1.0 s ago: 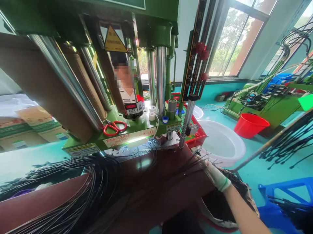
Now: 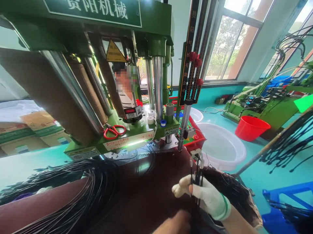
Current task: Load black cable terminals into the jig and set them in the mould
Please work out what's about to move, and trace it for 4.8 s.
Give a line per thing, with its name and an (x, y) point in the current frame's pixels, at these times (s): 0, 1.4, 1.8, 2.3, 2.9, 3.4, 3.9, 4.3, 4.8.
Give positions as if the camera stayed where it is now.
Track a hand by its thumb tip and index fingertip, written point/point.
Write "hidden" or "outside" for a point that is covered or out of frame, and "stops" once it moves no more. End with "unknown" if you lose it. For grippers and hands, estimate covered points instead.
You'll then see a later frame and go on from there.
bunch of black cables with metal terminals: (197, 180) (205, 169) (197, 176) (196, 187) (165, 179) (167, 179) (176, 180) (171, 177) (173, 175)
metal jig bar: hidden hidden hidden hidden (168, 147) (181, 163) (176, 163) (175, 162) (174, 161)
right hand: (192, 185)/(183, 183) (209, 165)/(198, 166) (200, 172)/(187, 171) (186, 175)/(173, 167) (169, 155)/(164, 150) (186, 172)/(189, 175) (184, 171)/(183, 180) (182, 171)/(178, 169) (183, 171)/(178, 163)

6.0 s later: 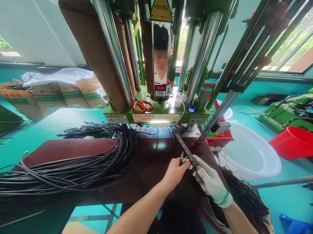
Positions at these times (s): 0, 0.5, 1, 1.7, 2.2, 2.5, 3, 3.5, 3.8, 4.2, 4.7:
bunch of black cables with metal terminals: (184, 161) (181, 159) (180, 160) (182, 159) (181, 158) (181, 160) (183, 163) (184, 164) (183, 166) (194, 166) (186, 156)
metal jig bar: (189, 154) (189, 155) (186, 154) (189, 153) (187, 152) (185, 154) (188, 154) (188, 155) (187, 157) (200, 153) (189, 143)
left hand: (191, 159)/(186, 166) (185, 153)/(183, 159) (183, 152)/(182, 159) (180, 147)/(178, 153) (180, 147)/(177, 153) (180, 148)/(177, 154) (176, 146)/(171, 161) (178, 148)/(170, 161) (178, 150)/(169, 162) (169, 160)/(170, 163) (112, 194)/(110, 203)
right hand: (199, 165)/(193, 156) (199, 165)/(194, 157) (197, 166)/(193, 157) (201, 163)/(195, 156) (200, 163)/(195, 156) (198, 166)/(193, 157) (202, 165)/(196, 158) (202, 166)/(195, 159) (201, 171)/(195, 161) (212, 163)/(208, 157) (197, 151)/(199, 152)

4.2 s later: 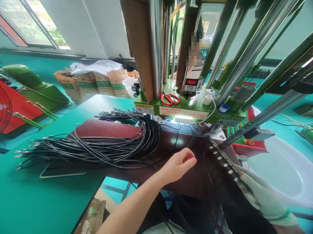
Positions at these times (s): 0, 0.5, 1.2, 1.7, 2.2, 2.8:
bunch of black cables with metal terminals: (215, 170) (206, 158) (206, 159) (206, 155) stops
metal jig bar: (224, 158) (212, 146) (212, 147) stops
left hand: (195, 159)/(194, 162) (138, 176)/(136, 183) (165, 134)/(163, 137) (168, 135)/(166, 138) stops
right hand: (240, 172)/(233, 165) (221, 155)/(223, 157) (233, 155)/(230, 150) (231, 156)/(230, 152) stops

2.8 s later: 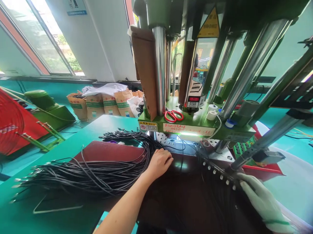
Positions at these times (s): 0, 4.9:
metal jig bar: (221, 172) (212, 164)
right hand: (241, 182)/(238, 175) (229, 153)/(228, 154)

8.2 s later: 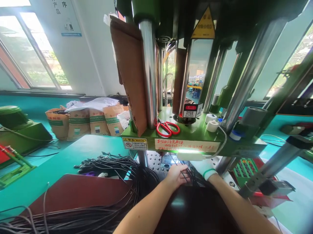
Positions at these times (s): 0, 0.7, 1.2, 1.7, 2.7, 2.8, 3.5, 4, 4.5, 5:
bunch of black cables with metal terminals: (192, 175) (183, 172) (180, 172) (178, 174) (171, 171) (171, 172) (168, 173) (190, 184) stops
single black cable with metal terminal: hidden hidden hidden hidden hidden hidden hidden (170, 155) (174, 158) (196, 182)
left hand: (187, 165)/(186, 166) (169, 158)/(169, 155) (170, 157)/(170, 154) (170, 158)/(170, 154) (170, 156)/(170, 152) (171, 156)/(170, 152) (171, 156)/(169, 152) (171, 153)/(173, 156) (178, 162)/(177, 159) (194, 173)/(192, 177)

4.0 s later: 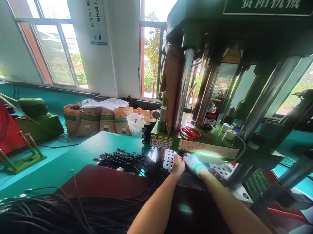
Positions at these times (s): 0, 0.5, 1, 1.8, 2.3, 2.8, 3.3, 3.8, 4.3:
single black cable with metal terminal: (183, 159) (187, 162) (213, 185) outside outside outside outside (201, 216) (197, 192)
left hand: (184, 157)/(185, 160) (192, 166)/(190, 163) (211, 176)/(209, 180) outside outside outside outside (189, 197)/(188, 206) (201, 188)/(195, 194)
right hand: (183, 158)/(186, 162) (186, 159)/(188, 165) (216, 190)/(211, 189) outside outside outside outside (214, 226)/outside (205, 203)/(203, 210)

